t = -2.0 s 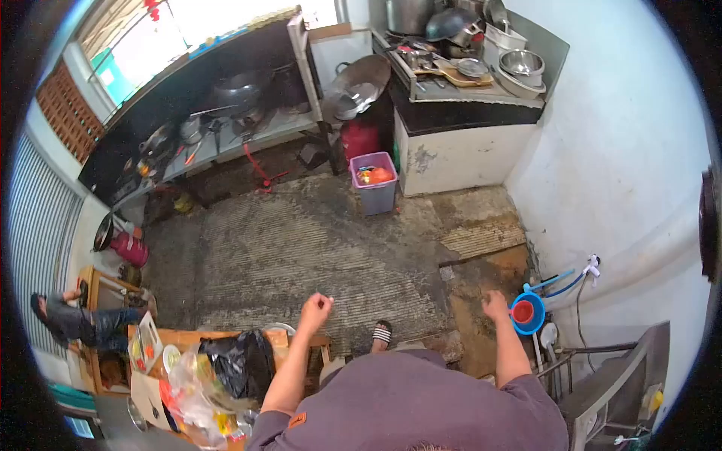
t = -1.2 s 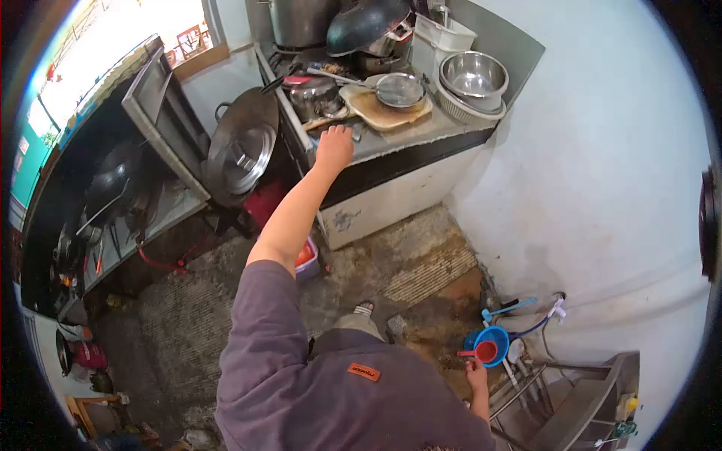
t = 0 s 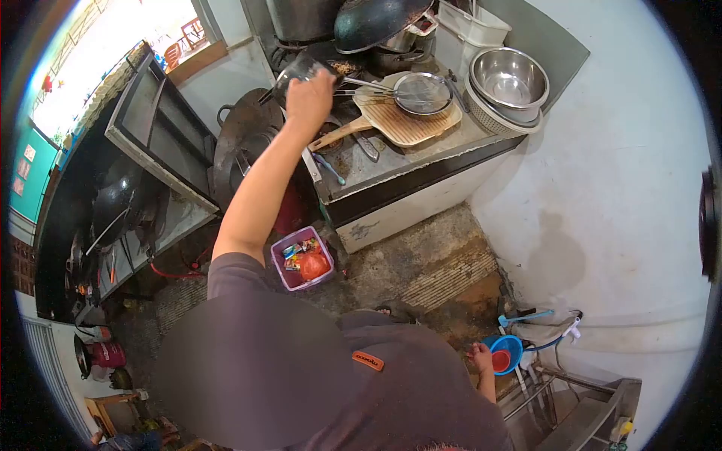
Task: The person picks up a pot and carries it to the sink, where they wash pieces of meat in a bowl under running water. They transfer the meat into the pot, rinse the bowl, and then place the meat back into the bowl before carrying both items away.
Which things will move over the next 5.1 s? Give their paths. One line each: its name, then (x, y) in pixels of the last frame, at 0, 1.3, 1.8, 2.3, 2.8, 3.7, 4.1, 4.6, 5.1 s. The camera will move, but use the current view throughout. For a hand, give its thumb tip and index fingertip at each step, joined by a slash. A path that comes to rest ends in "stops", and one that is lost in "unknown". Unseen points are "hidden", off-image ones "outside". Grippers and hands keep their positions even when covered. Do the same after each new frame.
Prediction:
steel two-handled pot: (302, 79) (477, 303) (457, 438) outside outside outside outside (595, 439) (600, 431)
left hand: (332, 80)/(322, 81) (495, 314)/(486, 319) outside outside unknown
right hand: (474, 344)/(473, 345) (444, 446)/(449, 443) outside outside outside unknown

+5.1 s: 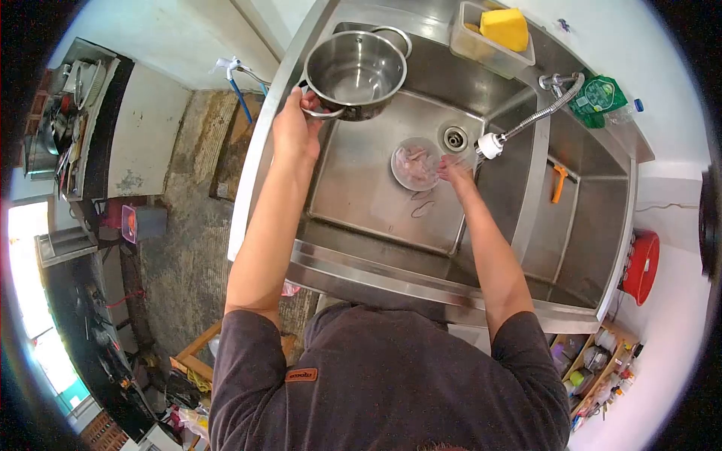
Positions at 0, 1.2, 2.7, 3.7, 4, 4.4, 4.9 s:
steel two-handled pot: (355, 74) (225, 78) (227, 99) stops
left hand: (294, 90)/(300, 104) (194, 125)/(206, 128) (203, 136)/(211, 138) stops
right hand: (449, 156)/(442, 156) (412, 173)/(412, 151) (417, 153)/(419, 144) (420, 164)/(416, 149) (408, 168)/(413, 147) (424, 156)/(424, 145) (427, 150)/(431, 149)

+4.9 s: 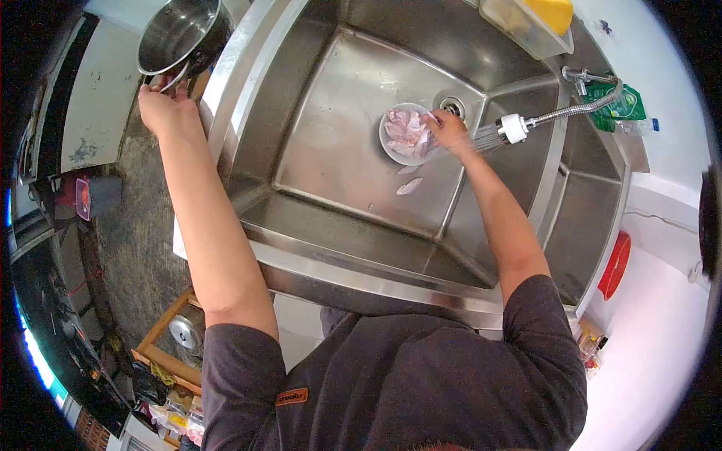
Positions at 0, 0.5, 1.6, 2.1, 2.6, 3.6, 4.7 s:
single raw meat piece: (410, 186) (410, 186) (410, 186) (410, 186) (410, 186) (407, 179) (412, 131)
right hand: (427, 120)/(430, 119) (411, 139)/(420, 119) (417, 136)/(420, 117) (396, 140)/(399, 119) (431, 136)/(435, 126) (411, 194)/(412, 182) (411, 141)/(413, 120)

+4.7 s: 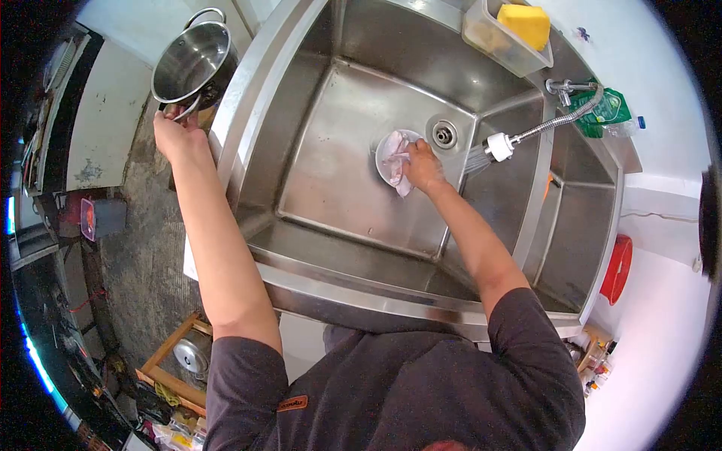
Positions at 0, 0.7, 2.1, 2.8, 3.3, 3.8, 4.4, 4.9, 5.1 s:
right hand: (405, 166)/(407, 146) (415, 157)/(415, 152) (428, 156)/(429, 142) (428, 162)/(429, 154) (391, 162)/(405, 143) (415, 145)/(417, 145) (409, 152)/(411, 146) (406, 159)/(413, 142) (400, 163)/(410, 143)

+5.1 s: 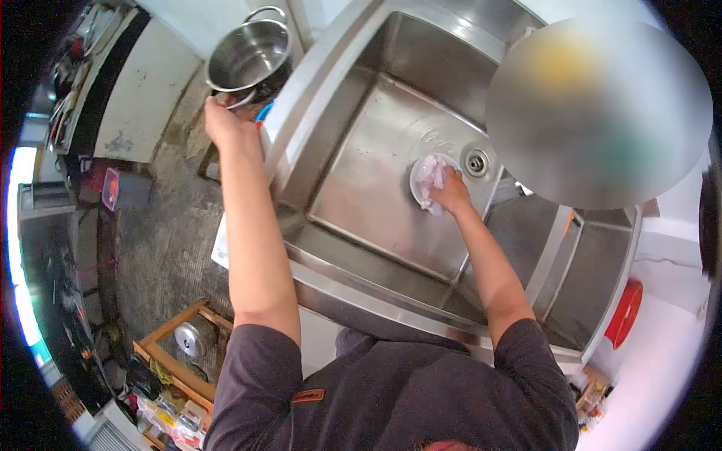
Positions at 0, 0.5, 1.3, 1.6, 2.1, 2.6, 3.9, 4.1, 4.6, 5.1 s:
left hand: (210, 98)/(220, 98) (208, 99)/(229, 90) (209, 97)/(230, 93) (207, 97)/(228, 96) (208, 100)/(236, 97) (209, 100)/(233, 98) (212, 96)/(221, 101) stops
right hand: (434, 186)/(445, 167) (426, 174)/(444, 160) (441, 182)/(443, 165) (448, 167)/(449, 167) (446, 172)/(444, 183) (444, 176)/(441, 179) (441, 182)/(448, 163) (446, 179)/(447, 160) (429, 184)/(433, 164) (434, 189)/(435, 168)

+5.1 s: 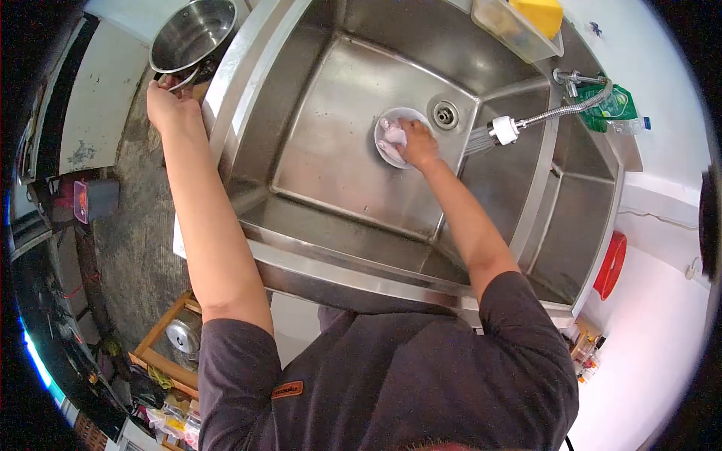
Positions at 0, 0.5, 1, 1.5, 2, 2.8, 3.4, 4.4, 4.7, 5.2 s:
left hand: (156, 80)/(163, 82) (155, 82)/(162, 86) (155, 82)/(162, 85) (155, 81)/(162, 85) (153, 82)/(161, 85) (152, 82)/(163, 79) (151, 81)/(171, 69) (156, 81)/(164, 82) stops
right hand: (401, 145)/(401, 122) (415, 143)/(415, 124) (419, 138)/(414, 121) (415, 143)/(418, 128) (415, 135)/(416, 122) (433, 141)/(425, 143) (441, 133)/(432, 139) (435, 135)/(430, 134) (436, 132)/(427, 138) (394, 142)/(418, 130)

